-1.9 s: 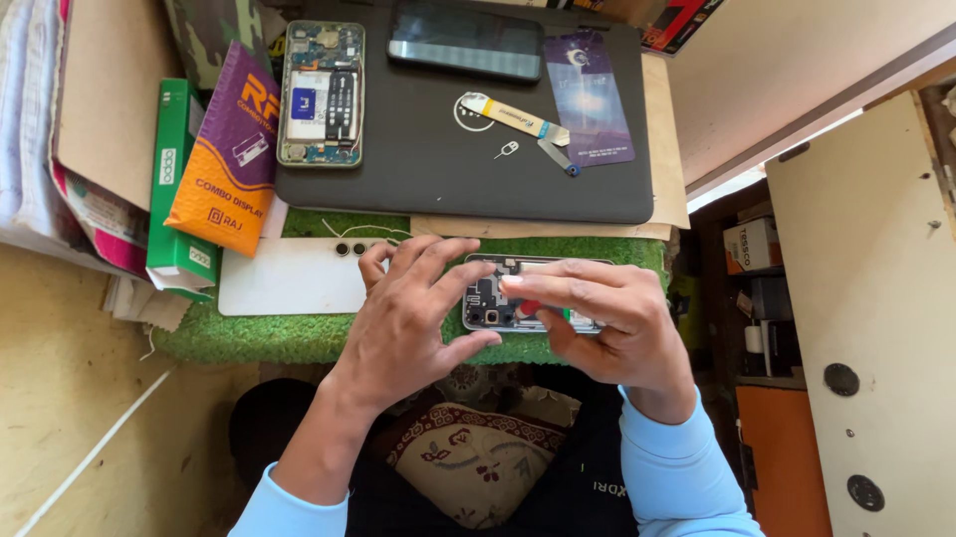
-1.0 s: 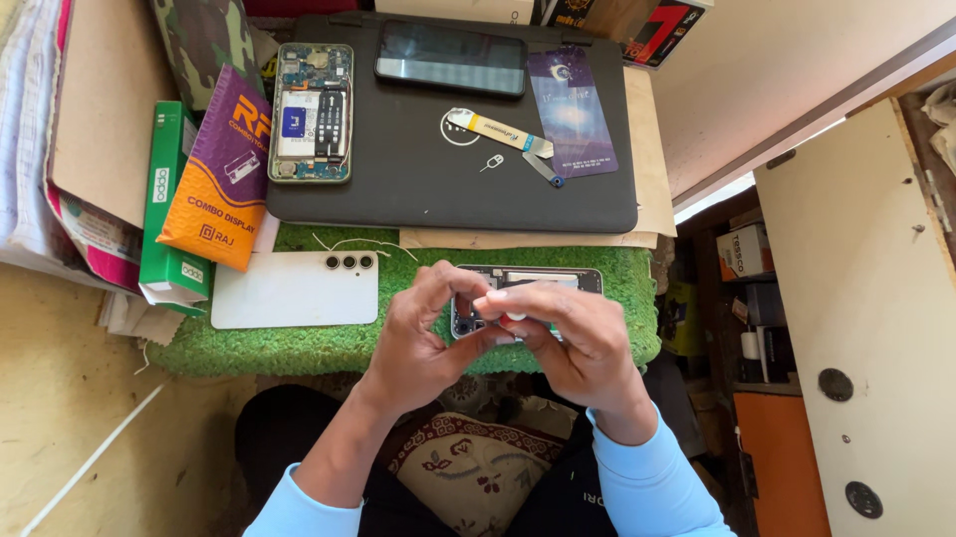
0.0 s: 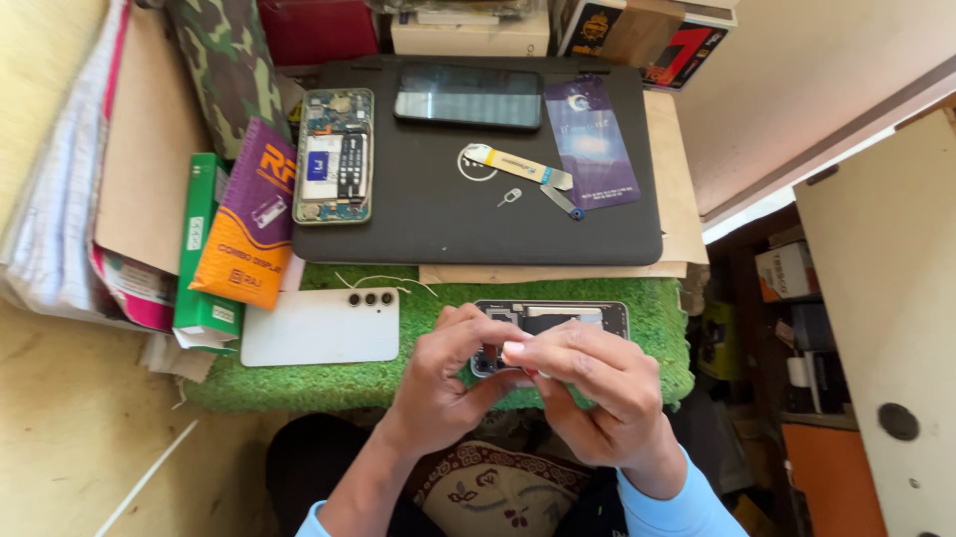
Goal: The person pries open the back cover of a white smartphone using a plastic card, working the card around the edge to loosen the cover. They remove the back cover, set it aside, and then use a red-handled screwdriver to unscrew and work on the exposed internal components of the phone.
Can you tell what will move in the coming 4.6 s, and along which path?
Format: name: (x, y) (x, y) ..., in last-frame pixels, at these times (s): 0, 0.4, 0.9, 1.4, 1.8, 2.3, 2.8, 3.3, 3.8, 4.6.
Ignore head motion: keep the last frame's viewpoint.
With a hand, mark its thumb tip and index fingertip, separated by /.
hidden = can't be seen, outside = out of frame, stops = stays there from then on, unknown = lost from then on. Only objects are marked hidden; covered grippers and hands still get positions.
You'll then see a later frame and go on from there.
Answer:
red-handled screwdriver: (526, 368) (529, 356) (528, 351) (533, 349) (561, 331) (592, 317) (598, 315) (597, 311) stops
left hand: (524, 376)/(523, 341) (522, 367)/(529, 328) (520, 366)/(519, 319) (517, 355)/(515, 330) (517, 368)/(506, 372) (515, 365)/(507, 374) (509, 359)/(507, 369) (410, 304)/(396, 312) (400, 311)/(389, 309) (413, 307)/(407, 306)
right hand: (532, 370)/(519, 345) (529, 362)/(522, 329) (526, 361)/(517, 326) (535, 354)/(527, 314) (561, 332)/(562, 288) (593, 316)/(600, 277) (596, 316)/(608, 275) (598, 310)/(611, 268) stops

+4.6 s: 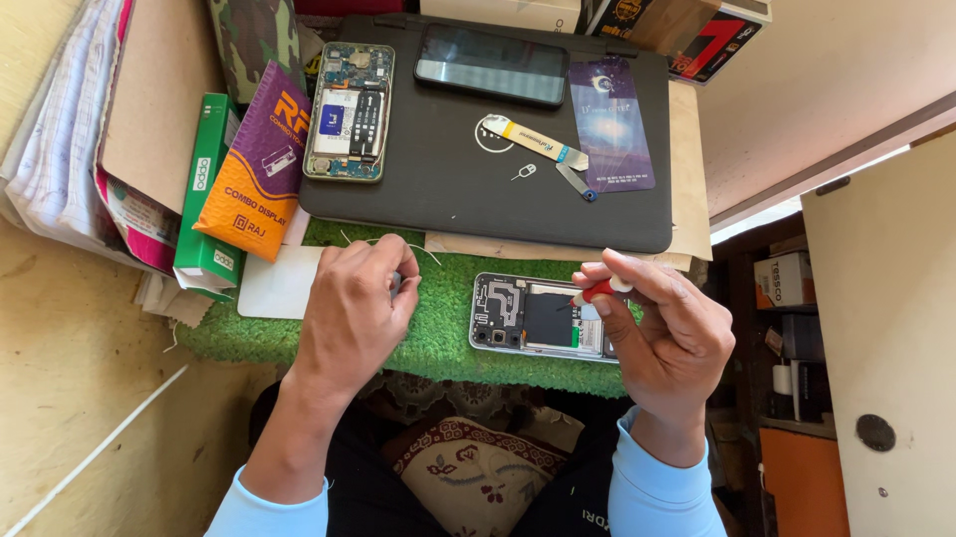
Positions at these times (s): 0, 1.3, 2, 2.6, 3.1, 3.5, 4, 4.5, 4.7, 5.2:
red-handled screwdriver: (596, 291) (580, 292) (527, 299) (505, 328) (486, 342) (489, 333) (489, 316) (493, 328) (506, 316) (501, 317)
left hand: (413, 277)/(408, 275) (446, 268)/(448, 253) (473, 337)/(483, 319) (476, 335)/(486, 317) (475, 336)/(487, 311) (489, 335)/(511, 312) (498, 355)/(513, 323) (500, 339)/(510, 322) (509, 334)/(506, 316) (501, 335)/(511, 312)
right hand: (595, 293)/(613, 252) (580, 292)/(596, 250) (518, 308)/(534, 262) (492, 345)/(505, 307) (480, 354)/(473, 330) (477, 360)/(481, 316) (479, 338)/(483, 298) (495, 343)/(490, 311) (493, 322)/(493, 288) (490, 316)/(484, 283)

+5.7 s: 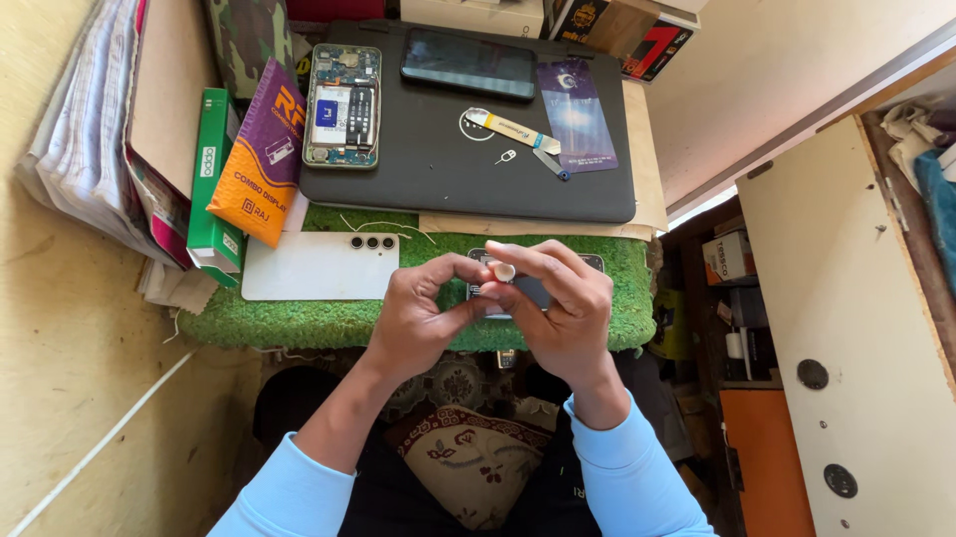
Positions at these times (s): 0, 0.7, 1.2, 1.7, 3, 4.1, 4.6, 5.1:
red-handled screwdriver: (496, 279) (500, 292) (512, 278) (563, 262) (556, 254) (553, 253) (553, 253) (565, 159)
left hand: (493, 303)/(495, 279) (488, 314)/(489, 293) (474, 303)/(473, 303) (472, 300)/(478, 294) (426, 207)/(425, 203) (418, 270)/(412, 284) (422, 172)/(421, 170) (564, 298)/(549, 280)
right hand: (484, 285)/(489, 245) (493, 296)/(496, 258) (506, 285)/(508, 245) (568, 261)/(584, 225) (563, 252)/(584, 214) (562, 251)/(582, 213) (558, 250)/(578, 213) (583, 132)/(593, 94)

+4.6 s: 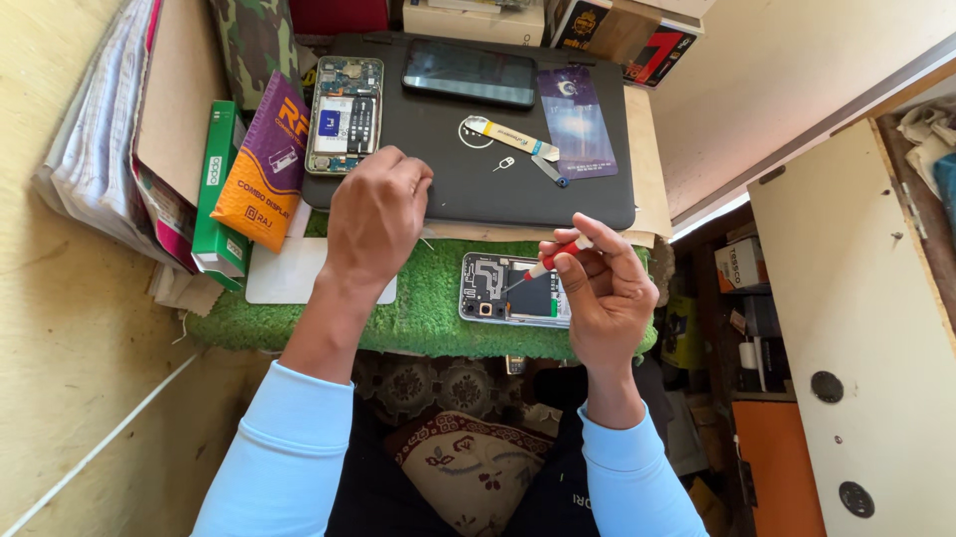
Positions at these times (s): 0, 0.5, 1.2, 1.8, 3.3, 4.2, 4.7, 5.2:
red-handled screwdriver: (553, 260) (566, 165) (579, 98) (761, 117) (523, 103) (506, 87) (493, 139) (526, 252)
left hand: (425, 179)/(423, 177) (562, 305)/(547, 287) (653, 417)/(677, 402) (636, 412)/(620, 355) (527, 104)/(543, 109) (511, 88)/(527, 79) (485, 164)/(500, 152) (514, 284)/(519, 254)
right hand: (558, 257)/(578, 220) (583, 138)/(593, 101) (579, 88)/(589, 50) (806, 74)/(794, 27) (514, 257)/(528, 239) (408, 480)/(356, 453) (510, 350)/(528, 347) (520, 256)/(532, 216)

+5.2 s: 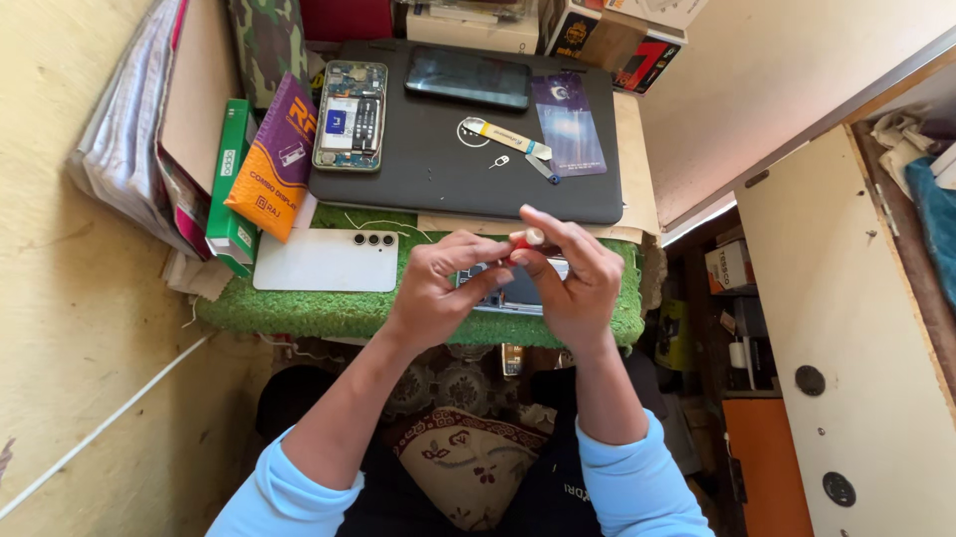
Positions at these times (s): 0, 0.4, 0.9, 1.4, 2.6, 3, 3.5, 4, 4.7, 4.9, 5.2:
red-handled screwdriver: (520, 246) (510, 263) (485, 273) (473, 279) (475, 286) (466, 278) (474, 275) (474, 277) (477, 279) (478, 278) (475, 285)
left hand: (509, 277)/(513, 249) (496, 280)/(497, 264) (472, 290)/(472, 273) (468, 326)/(470, 264) (472, 316)/(471, 251) (472, 313)/(475, 255) (473, 314)/(471, 253) (473, 314)/(472, 252) (473, 314)/(474, 259) (469, 314)/(475, 264) (467, 312)/(466, 290)
right hand: (515, 250)/(526, 212) (499, 272)/(521, 231) (473, 282)/(489, 241) (468, 291)/(469, 256) (471, 281)/(461, 258) (462, 285)/(456, 261) (462, 281)/(464, 248) (458, 284)/(464, 249) (478, 283)/(466, 254) (460, 282)/(462, 245) (472, 292)/(464, 253)

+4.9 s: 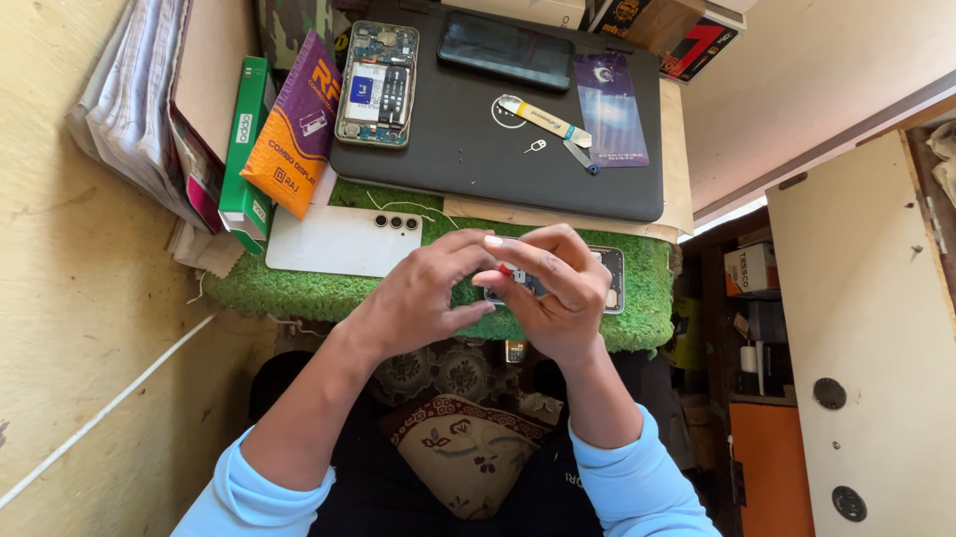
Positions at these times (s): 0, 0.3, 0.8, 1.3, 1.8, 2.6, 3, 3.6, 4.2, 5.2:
red-handled screwdriver: (505, 270) (502, 278) (505, 273) (509, 273) (574, 250) (556, 243) (550, 241) (546, 241) (547, 238) (578, 239)
left hand: (487, 304)/(497, 252) (485, 302)/(485, 280) (487, 290)/(492, 265) (487, 292)/(492, 260) (485, 293)/(479, 274) (480, 292)/(471, 281) (482, 277)/(474, 270) (485, 241)/(484, 221) (479, 255)/(479, 247) (445, 149)/(438, 139)
right hand: (484, 272)/(491, 234) (498, 284)/(494, 244) (499, 277)/(500, 243) (497, 279)/(507, 246) (584, 243)/(604, 213) (572, 227)/(587, 195) (560, 231)/(576, 198) (556, 234)/(577, 202) (542, 240)/(568, 209) (588, 231)/(617, 205)

